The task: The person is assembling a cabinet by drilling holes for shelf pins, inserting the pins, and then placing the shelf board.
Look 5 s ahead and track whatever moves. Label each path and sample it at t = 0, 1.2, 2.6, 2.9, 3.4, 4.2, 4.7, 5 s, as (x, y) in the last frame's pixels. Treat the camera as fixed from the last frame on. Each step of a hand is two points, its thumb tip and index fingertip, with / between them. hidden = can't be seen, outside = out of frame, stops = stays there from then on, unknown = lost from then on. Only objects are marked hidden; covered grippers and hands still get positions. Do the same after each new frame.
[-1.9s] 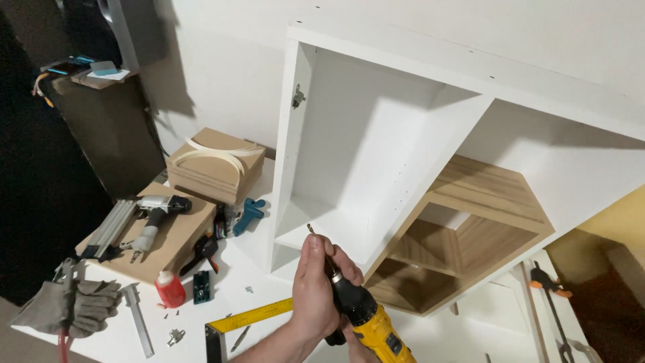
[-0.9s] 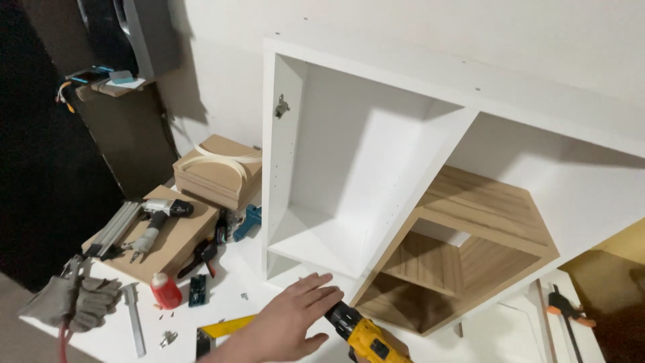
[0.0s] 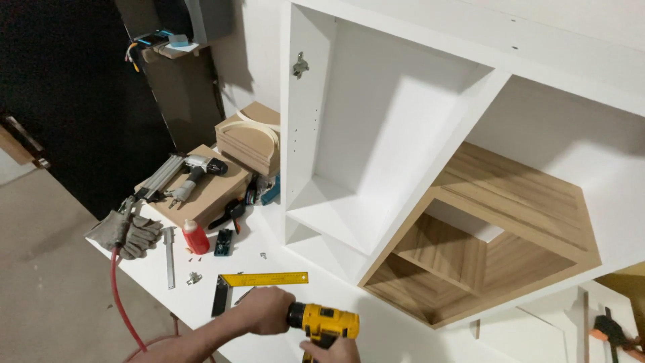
yellow and black cordless drill: (322, 322) (370, 172) (370, 169) (369, 169) (368, 170) (370, 184) stops
left hand: (285, 321)/(284, 315) (298, 154)/(294, 144) (302, 152)/(290, 151) (301, 152)/(290, 152) (300, 151)/(290, 149) (297, 156)/(292, 148) (299, 158)/(292, 152) (300, 158)/(289, 159)
right hand: (302, 342)/(319, 329) (342, 172)/(349, 189) (345, 173)/(351, 185) (344, 172)/(350, 184) (342, 172)/(350, 185) (346, 184)/(355, 198) (341, 182)/(349, 195) (343, 187)/(353, 196)

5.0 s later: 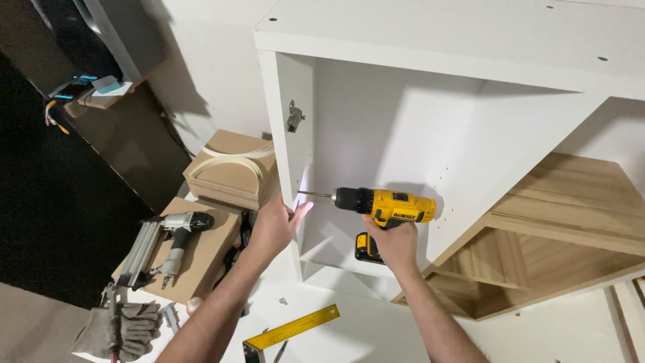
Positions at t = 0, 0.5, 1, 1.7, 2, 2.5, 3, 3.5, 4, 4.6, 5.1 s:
yellow and black cordless drill: (390, 209) (387, 209) (395, 215) (385, 217) (385, 217) (385, 217) (399, 183) (388, 180) (388, 180) (385, 180) (395, 178)
left hand: (309, 205)/(293, 206) (309, 206)/(293, 207) (305, 209)/(292, 198) (307, 213)/(293, 205) (309, 214)/(293, 212) (311, 213)/(293, 214) (299, 208)/(296, 191) stops
right hand: (363, 220)/(378, 227) (361, 218)/(373, 227) (370, 223)/(384, 234) (360, 227)/(374, 237) (360, 228)/(373, 235) (362, 226)/(375, 237) (371, 192)/(382, 207) (364, 191)/(375, 203) (369, 192)/(376, 198) (364, 193)/(373, 196) (370, 185)/(379, 194)

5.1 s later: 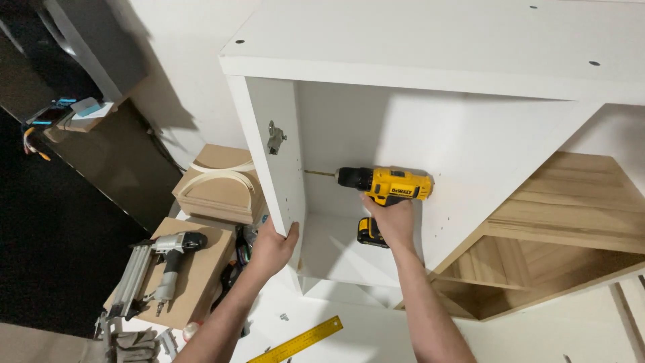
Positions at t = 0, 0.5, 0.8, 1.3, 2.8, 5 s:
yellow and black cordless drill: (388, 187) (384, 179) (384, 179) (378, 177) (384, 169) hidden
right hand: (363, 195)/(373, 204) (359, 191)/(370, 200) (364, 192)/(372, 198) (361, 192)/(367, 199) (364, 183)/(371, 189) (286, 248)/(305, 209)

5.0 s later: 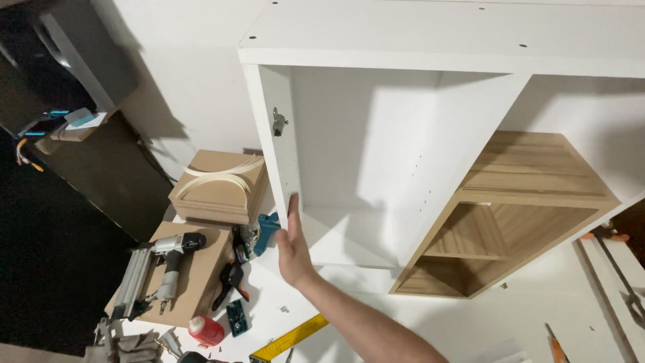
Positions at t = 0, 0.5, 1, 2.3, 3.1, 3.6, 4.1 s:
yellow and black cordless drill: hidden hidden (239, 357) (323, 284) (327, 178) (331, 152) (331, 151)
right hand: (282, 227)/(296, 196) (303, 187)/(297, 179) (267, 218)/(287, 176) outside/(334, 333) (505, 162)/(520, 181) (482, 153)/(497, 165) (486, 150)/(496, 162)

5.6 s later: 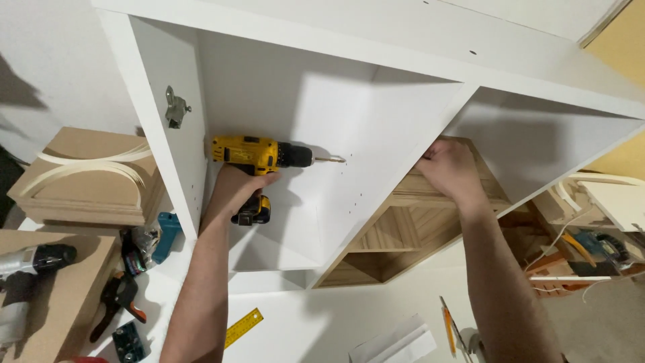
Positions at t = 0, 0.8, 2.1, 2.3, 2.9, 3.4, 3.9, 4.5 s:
yellow and black cordless drill: (255, 155) (259, 158) (258, 165) (258, 168) (258, 170) (260, 168) (261, 168) (251, 188)
left hand: (280, 179)/(264, 187) (281, 181)/(267, 184) (280, 186)/(265, 196) (282, 190)/(265, 199) (286, 198)/(270, 206) (279, 191)/(268, 201) (279, 191)/(269, 198) (286, 209)/(264, 217)

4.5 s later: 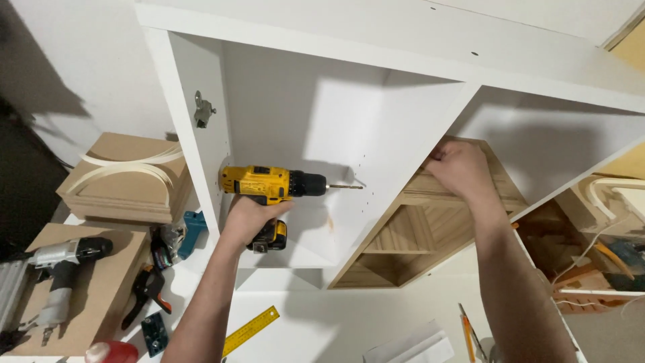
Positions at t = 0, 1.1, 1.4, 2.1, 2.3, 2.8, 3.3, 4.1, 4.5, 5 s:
yellow and black cordless drill: (266, 185) (274, 188) (274, 187) (279, 189) (277, 188) (270, 194) (273, 197) (277, 199) (265, 195) (271, 207)
left hand: (298, 204)/(278, 212) (301, 206)/(284, 212) (300, 208)/(283, 207) (301, 209)/(286, 204) (301, 209)/(283, 202) (297, 215)/(281, 206) (297, 218)/(281, 209) (302, 221)/(283, 209) (286, 215)/(272, 212) (300, 230)/(280, 216)

